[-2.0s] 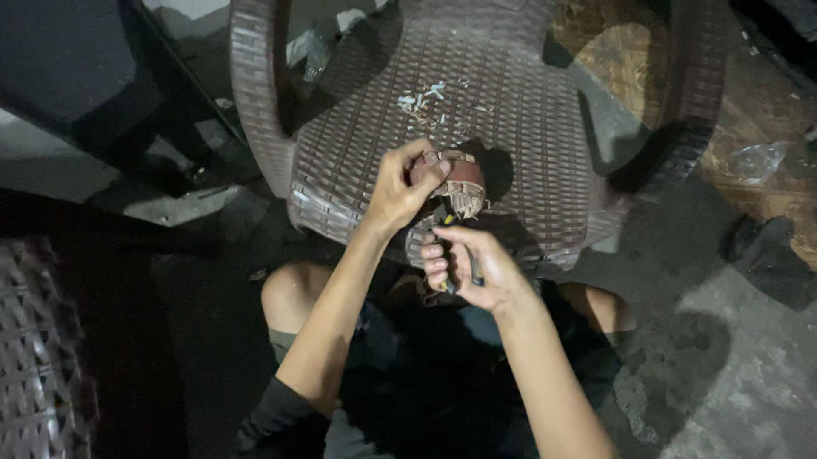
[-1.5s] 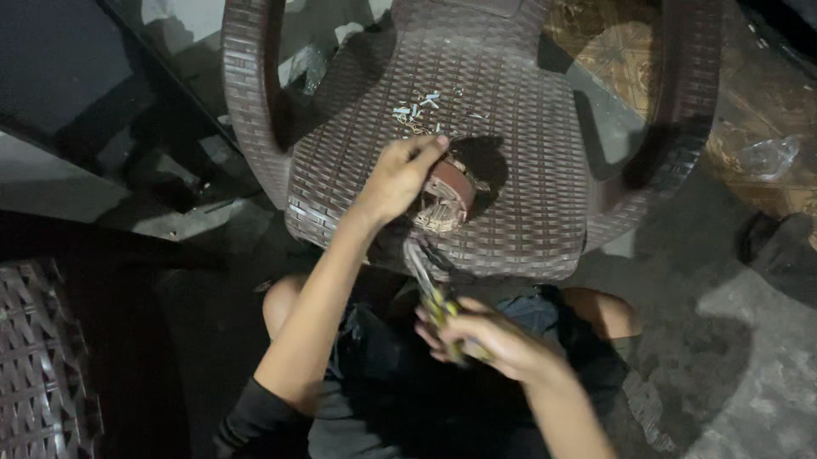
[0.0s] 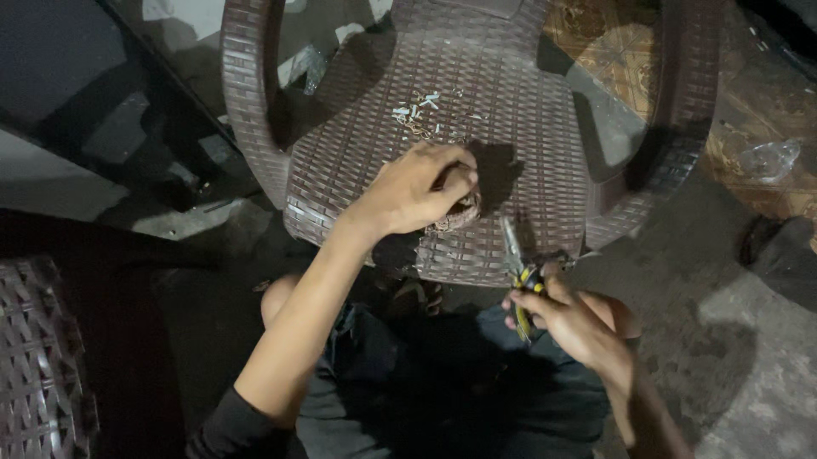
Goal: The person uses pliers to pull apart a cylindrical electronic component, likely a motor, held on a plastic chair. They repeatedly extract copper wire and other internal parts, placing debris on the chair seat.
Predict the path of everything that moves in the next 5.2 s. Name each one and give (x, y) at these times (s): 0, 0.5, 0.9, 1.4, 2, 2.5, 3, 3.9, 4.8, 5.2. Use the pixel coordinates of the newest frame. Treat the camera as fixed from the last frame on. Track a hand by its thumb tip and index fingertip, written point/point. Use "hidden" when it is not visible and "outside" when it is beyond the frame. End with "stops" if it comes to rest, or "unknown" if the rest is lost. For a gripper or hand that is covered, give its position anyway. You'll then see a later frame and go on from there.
cylindrical motor stator with copper windings: (457, 199) (469, 205) (479, 205) (486, 198) (488, 199) (487, 201) (486, 194) (452, 184) (434, 164) (442, 168)
yellow and black needle-nose pliers: (522, 277) (483, 280) (493, 273) (487, 267) (479, 260) (481, 262) (492, 271) (532, 273) (507, 284) (499, 281)
left hand: (471, 181)/(470, 166) (477, 180)/(480, 181) (493, 193)/(489, 186) (499, 205)/(495, 190) (498, 221)/(491, 195) (503, 215)/(498, 188) (504, 204)/(496, 181) (481, 178)/(443, 142) (461, 125)/(428, 128) (433, 117)/(431, 142)
right hand: (519, 286)/(514, 288) (486, 304)/(474, 296) (498, 293)/(487, 289) (500, 263)/(481, 280) (463, 268)/(495, 254) (496, 283)/(508, 270) (500, 297)/(515, 274) (531, 288)/(513, 292) (503, 303)/(490, 294) (497, 302)/(496, 290)

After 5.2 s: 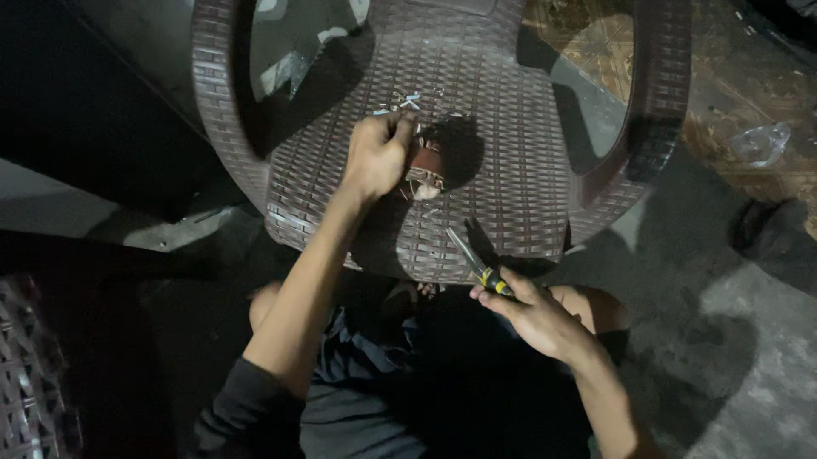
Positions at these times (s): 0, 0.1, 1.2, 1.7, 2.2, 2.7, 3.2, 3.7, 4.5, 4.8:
cylindrical motor stator with copper windings: (424, 167) (434, 177) (441, 187) (445, 188) (444, 190) (449, 191) (446, 181) stops
yellow and black needle-nose pliers: (488, 277) (486, 274) (477, 237) (459, 226) (452, 227) (456, 228) (450, 228) (453, 228) (463, 224) (465, 218)
left hand: (411, 117)/(413, 141) (409, 124)/(417, 148) (400, 142)/(419, 162) (406, 148)/(425, 156) (410, 150)/(433, 158) (416, 152)/(434, 160) (411, 145)/(424, 161) (414, 145)/(422, 151) (421, 151)/(425, 166) (419, 149)/(426, 165)
right hand: (485, 298)/(486, 286) (482, 293)/(504, 267) (475, 256)/(494, 239) (459, 252)/(479, 239) (448, 248)/(467, 229) (452, 249)/(469, 231) (453, 263)/(469, 242) (459, 265)/(470, 248) (469, 260)/(480, 237) (472, 251)/(484, 229)

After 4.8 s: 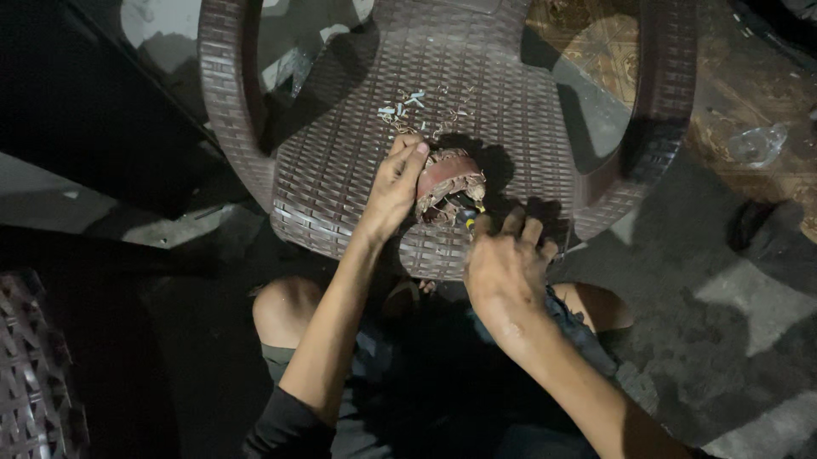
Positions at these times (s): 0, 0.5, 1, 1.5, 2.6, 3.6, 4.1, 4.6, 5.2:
cylindrical motor stator with copper windings: (449, 184) (450, 185) (452, 186) (453, 190) (462, 178) (474, 187) (472, 190) (476, 188) (477, 185)
left hand: (424, 149)/(430, 164) (425, 149)/(432, 166) (428, 150)/(432, 169) (432, 153)/(441, 170) (431, 138)/(430, 161) (462, 148)/(451, 172) (460, 157)/(452, 174) (463, 150)/(459, 167) (464, 131)/(449, 170)
right hand: (477, 251)/(489, 229) (477, 247)/(485, 231) (453, 258)/(471, 220) (446, 239)/(478, 203) (452, 237)/(492, 211) (489, 245)/(488, 246) (479, 243)/(485, 245) (478, 259)/(506, 216) (479, 257)/(501, 216)

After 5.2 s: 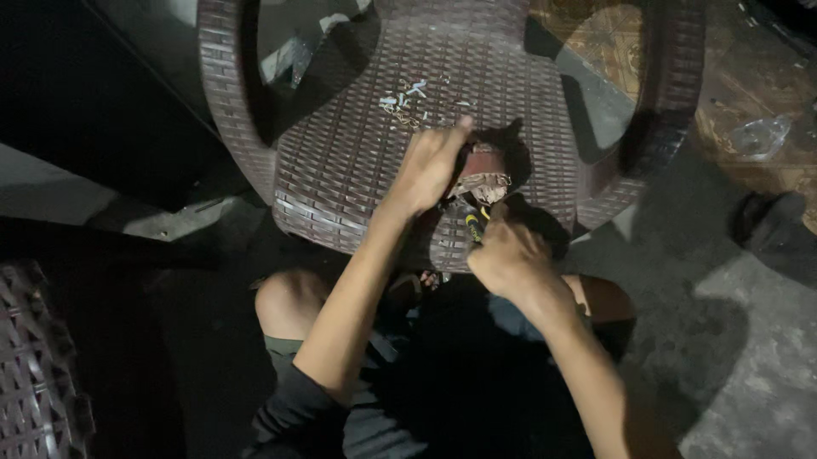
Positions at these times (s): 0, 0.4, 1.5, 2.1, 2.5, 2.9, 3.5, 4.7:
yellow and black needle-nose pliers: (475, 221) (470, 225) (473, 221) (474, 225) (474, 236) (476, 234) (497, 237) (476, 249)
left hand: (468, 119)/(453, 159) (493, 172)/(459, 144) (473, 159)/(451, 170) (474, 159)/(444, 173) (475, 161)/(450, 173) (477, 163)/(443, 175) stops
right hand: (483, 249)/(505, 207) (468, 240)/(495, 214) (474, 255)/(490, 259) (487, 257)/(470, 254) (499, 260)/(476, 257) (491, 264)/(465, 264) (505, 271)/(529, 242) (502, 285)/(475, 276)

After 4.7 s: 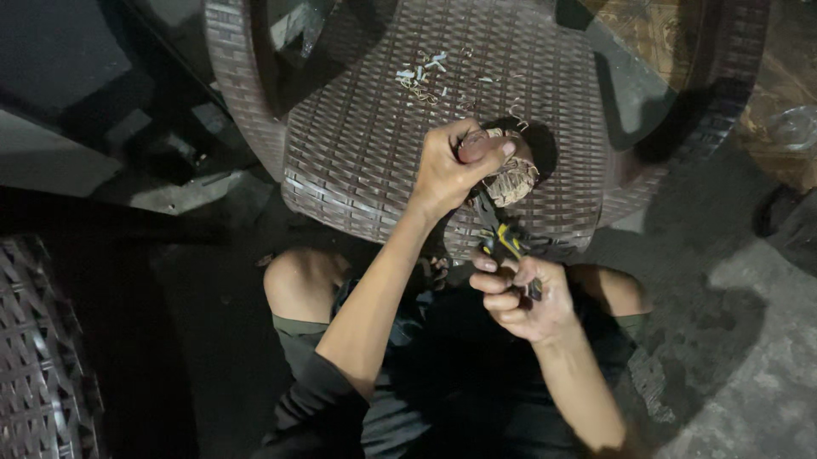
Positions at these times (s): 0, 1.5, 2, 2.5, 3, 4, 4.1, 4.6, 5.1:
cylindrical motor stator with copper windings: (502, 168) (494, 153) (489, 158) (497, 162) (489, 164) (472, 190) (472, 184) (474, 162) (463, 163)
yellow and black needle-nose pliers: (500, 238) (501, 252) (505, 266) (502, 251) (504, 256) (562, 185) (566, 183) (529, 176) (528, 216)
left hand: (508, 149)/(472, 165) (498, 139)/(469, 152) (483, 126)/(457, 153) (482, 123)/(471, 153) (465, 120)/(482, 129) (496, 108)/(495, 149) (479, 92)/(494, 145) (438, 133)/(422, 119) (434, 109)/(435, 155)
right hand: (526, 277)/(498, 267) (520, 307)/(496, 293) (496, 300)/(532, 248) (490, 280)/(504, 252) (495, 295)/(491, 273) (508, 217)/(522, 191) (503, 216)/(514, 193) (470, 195)/(477, 179) (493, 227)/(512, 194)

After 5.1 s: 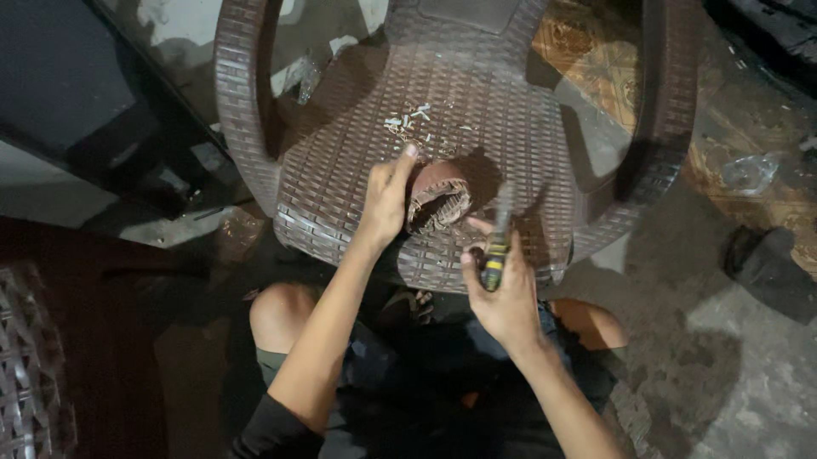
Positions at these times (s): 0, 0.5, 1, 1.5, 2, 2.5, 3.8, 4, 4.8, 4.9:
yellow and black needle-nose pliers: (497, 246) (491, 266) (515, 301) (497, 241) (474, 235) (471, 238) (465, 253) (459, 252) (475, 277) (466, 275)
kinked copper wire strand: hidden hidden hidden hidden hidden hidden (442, 322) (433, 319) (485, 251) (487, 268)
left hand: (409, 150)/(413, 190) (430, 157)/(415, 190) (425, 166)/(430, 187) (423, 178)/(432, 171) (437, 189)/(439, 193) (441, 173)/(442, 187) (416, 146)/(424, 183) (413, 146)/(423, 177) (421, 150)/(414, 191) (416, 152)/(416, 193)
right hand: (464, 256)/(482, 226) (473, 276)/(501, 262) (498, 317)/(514, 291) (526, 285)/(530, 236) (481, 267)/(507, 236) (486, 266)/(495, 228) (469, 287)/(478, 287) (475, 287)/(460, 282) (460, 312)/(472, 275) (468, 311)/(491, 275)

